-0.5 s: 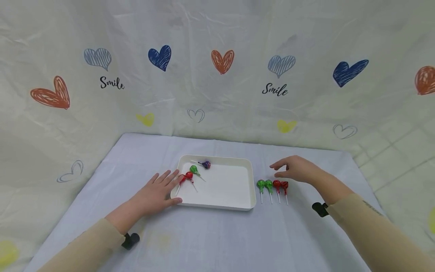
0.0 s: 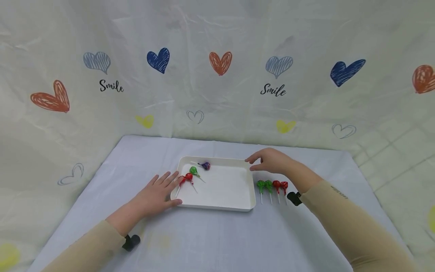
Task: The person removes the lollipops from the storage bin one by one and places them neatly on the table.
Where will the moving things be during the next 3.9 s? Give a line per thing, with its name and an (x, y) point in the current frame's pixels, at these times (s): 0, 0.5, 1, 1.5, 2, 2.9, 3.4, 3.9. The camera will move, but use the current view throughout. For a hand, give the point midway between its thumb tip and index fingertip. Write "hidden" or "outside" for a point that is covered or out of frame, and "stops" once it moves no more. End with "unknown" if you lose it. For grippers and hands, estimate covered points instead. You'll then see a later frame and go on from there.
purple lollipop: (205, 165) (205, 165) (205, 165) (205, 166) (209, 169) (221, 179) stops
right hand: (254, 168) (230, 164) (219, 167) (212, 167) (215, 171) (228, 179) stops

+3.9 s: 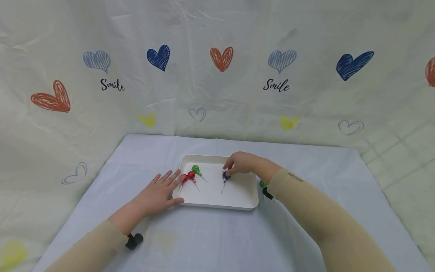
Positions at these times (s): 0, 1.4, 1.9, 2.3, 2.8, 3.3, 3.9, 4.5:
purple lollipop: (226, 177) (229, 173) (237, 167) (255, 166) (292, 178) (299, 184) stops
right hand: (231, 174) (232, 172) (241, 166) (260, 166) (297, 177) (304, 184) (300, 184) (293, 172)

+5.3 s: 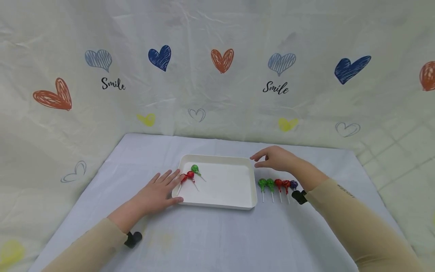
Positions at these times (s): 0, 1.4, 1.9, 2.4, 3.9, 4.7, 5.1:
green lollipop: (196, 169) (196, 169) (195, 169) (198, 171) (211, 172) (231, 168) (250, 169)
right hand: (259, 164) (204, 168) (198, 170) (202, 174) (215, 173) (236, 168) (255, 169)

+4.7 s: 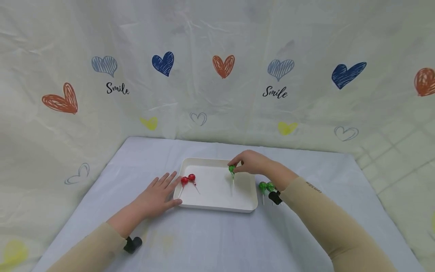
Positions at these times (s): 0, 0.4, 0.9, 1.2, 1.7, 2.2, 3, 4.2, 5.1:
green lollipop: (232, 171) (251, 172) (285, 178) (300, 184) (303, 189) stops
right hand: (237, 170) (256, 171) (290, 177) (305, 184) (308, 190) (307, 187) (286, 175) (225, 170) (197, 177)

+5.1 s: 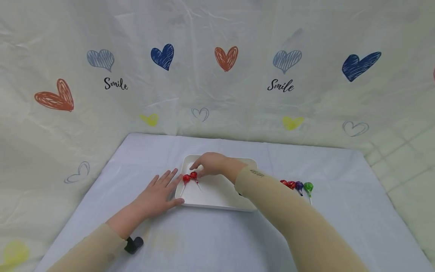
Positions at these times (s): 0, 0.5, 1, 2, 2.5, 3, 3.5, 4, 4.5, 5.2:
red lollipop: (194, 177) (195, 176) (199, 176) (228, 166) (253, 166) (289, 175) (321, 183) (318, 189) stops
right hand: (199, 175) (198, 178) (201, 176) (233, 165) (258, 167) (295, 175) (326, 184) (323, 189) (321, 186) (308, 174)

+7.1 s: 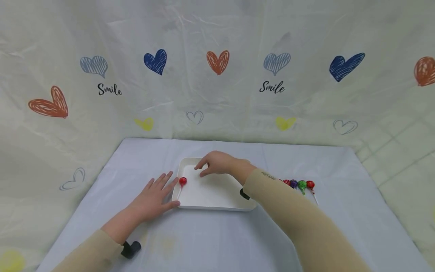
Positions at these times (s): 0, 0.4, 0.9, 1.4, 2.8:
red lollipop: (183, 182) (183, 182) (183, 182) (184, 183) (224, 170)
right hand: (204, 174) (193, 178) (188, 181) (189, 185) (229, 171)

